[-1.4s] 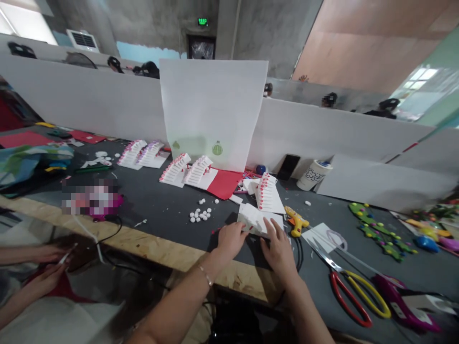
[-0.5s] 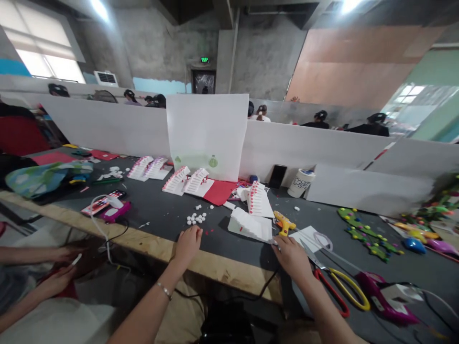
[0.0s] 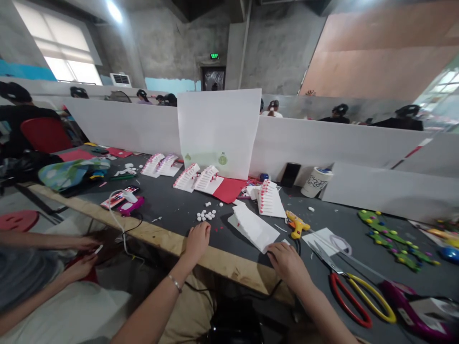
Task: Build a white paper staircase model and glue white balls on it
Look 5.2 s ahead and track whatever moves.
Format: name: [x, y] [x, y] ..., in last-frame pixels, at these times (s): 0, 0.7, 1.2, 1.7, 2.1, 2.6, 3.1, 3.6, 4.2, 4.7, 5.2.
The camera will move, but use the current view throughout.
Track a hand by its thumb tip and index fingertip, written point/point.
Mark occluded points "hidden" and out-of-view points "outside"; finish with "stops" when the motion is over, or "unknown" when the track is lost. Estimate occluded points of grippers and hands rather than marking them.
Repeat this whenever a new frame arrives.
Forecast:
short red paper strip: hidden hidden [236, 234] [233, 215] [236, 219] [241, 224] [241, 219] [243, 219] [243, 223] [239, 231] hidden
left hand: [207, 229]/[210, 231] [247, 245]/[252, 248] [240, 229]/[240, 230] [235, 219]/[238, 218] [238, 222]/[241, 222] [243, 227]/[244, 227] [241, 221]/[245, 222] [242, 221]/[246, 221] [244, 227]/[246, 226] [239, 232]/[241, 232] [240, 232]/[242, 232]

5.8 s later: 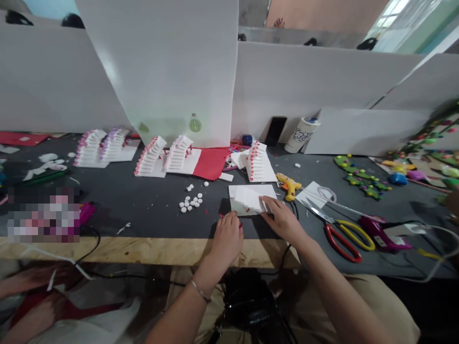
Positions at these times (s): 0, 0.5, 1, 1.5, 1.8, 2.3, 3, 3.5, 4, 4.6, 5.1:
short red paper strip: hidden [236, 224] [236, 221] [237, 215] [236, 209] [237, 210] [235, 208] [234, 216] [234, 225] stops
left hand: [238, 228]/[242, 225] [237, 226]/[239, 227] [236, 226]/[239, 227] [239, 217]/[242, 217] [238, 212]/[242, 212] [237, 212]/[242, 211] [236, 210]/[239, 210] [234, 223]/[238, 223] [227, 220]/[232, 219] [231, 223]/[237, 222] [217, 219]/[222, 215]
right hand: [264, 212]/[259, 199] [286, 214]/[283, 211] [320, 222]/[320, 215] [325, 221]/[324, 215] [322, 220]/[321, 215] [322, 219]/[321, 215] [323, 217]/[321, 213] [321, 219]/[317, 214] [246, 162]/[243, 163] [224, 161]/[223, 156] [252, 191]/[246, 193]

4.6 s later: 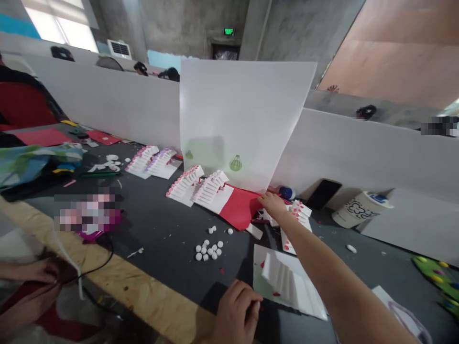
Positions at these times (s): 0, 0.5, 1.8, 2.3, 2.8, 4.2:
long red paper strip: hidden [318, 273] [261, 335] [242, 315] [242, 317] [271, 263]
left hand: [254, 303]/[263, 307] [241, 294]/[248, 290] outside outside outside [268, 288]/[270, 288]
right hand: [258, 206]/[258, 200] [299, 277]/[287, 273] unknown

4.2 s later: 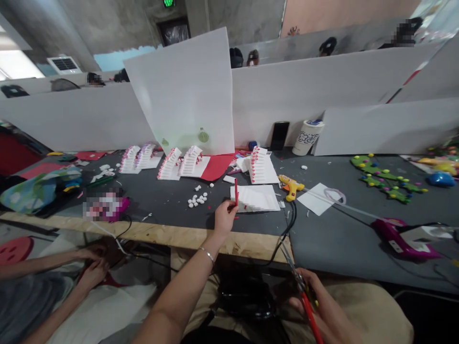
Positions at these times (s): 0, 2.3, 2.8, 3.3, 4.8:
red and yellow scissors: [303, 291] hidden hidden [286, 284] [271, 232]

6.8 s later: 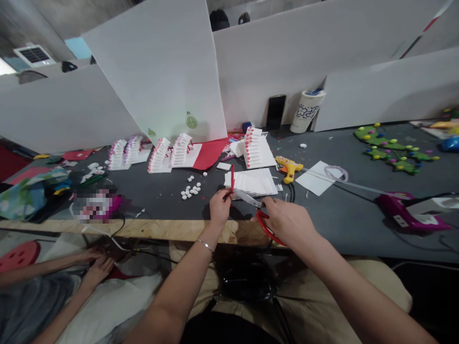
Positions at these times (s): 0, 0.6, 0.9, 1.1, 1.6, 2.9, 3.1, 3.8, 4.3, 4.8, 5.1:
red and yellow scissors: [263, 211] [269, 220] [267, 244] [262, 255] [253, 271] [235, 268] [234, 268] [212, 217] [206, 201] [205, 200] [234, 213]
long red paper strip: [232, 180] [243, 182] [253, 190] [256, 196] [255, 211] [249, 220] [248, 219] [225, 178] [219, 170] [193, 151] [193, 151]
left hand: [230, 196]/[233, 193] [231, 199]/[235, 194] [229, 207]/[234, 207] [224, 214]/[228, 218] [214, 226]/[216, 234] [210, 235]/[218, 242] [211, 234]/[218, 240] [196, 196]/[200, 202] [197, 184]/[199, 189] [191, 184]/[196, 193] [179, 190]/[191, 196]
right hand: [257, 215]/[267, 210] [262, 220]/[267, 214] [258, 245]/[259, 236] [255, 260]/[256, 248] [248, 279]/[251, 260] [225, 284]/[231, 250] [225, 282]/[231, 251] [212, 217]/[216, 210] [205, 199]/[212, 201] [202, 198]/[212, 202] [233, 216]/[237, 206]

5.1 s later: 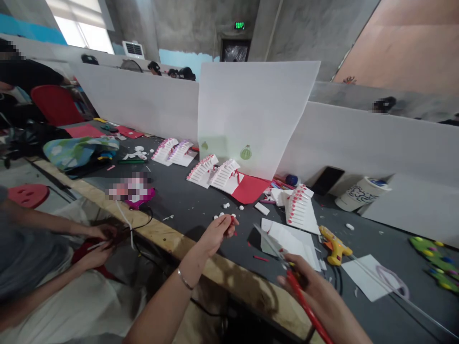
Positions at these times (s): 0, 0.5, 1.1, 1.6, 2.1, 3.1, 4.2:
red and yellow scissors: [291, 275] [386, 336] outside [430, 343] [393, 335] [387, 324] [387, 324]
yellow hot glue gun: [335, 247] [335, 247] [335, 247] [335, 247] [335, 247] hidden [415, 238]
small red paper snippet: [233, 220] [256, 245] [278, 271] [292, 290] [262, 269] [250, 260] [342, 313]
left hand: [234, 216]/[237, 226] [258, 243]/[257, 250] [283, 273]/[275, 277] [298, 300]/[292, 299] [269, 276]/[261, 272] [256, 265]/[251, 263] [335, 313]/[341, 319]
right hand: [280, 275]/[280, 261] [375, 331]/[376, 322] [369, 322]/[355, 304] [297, 294]/[288, 293] [356, 272]/[362, 295] unknown

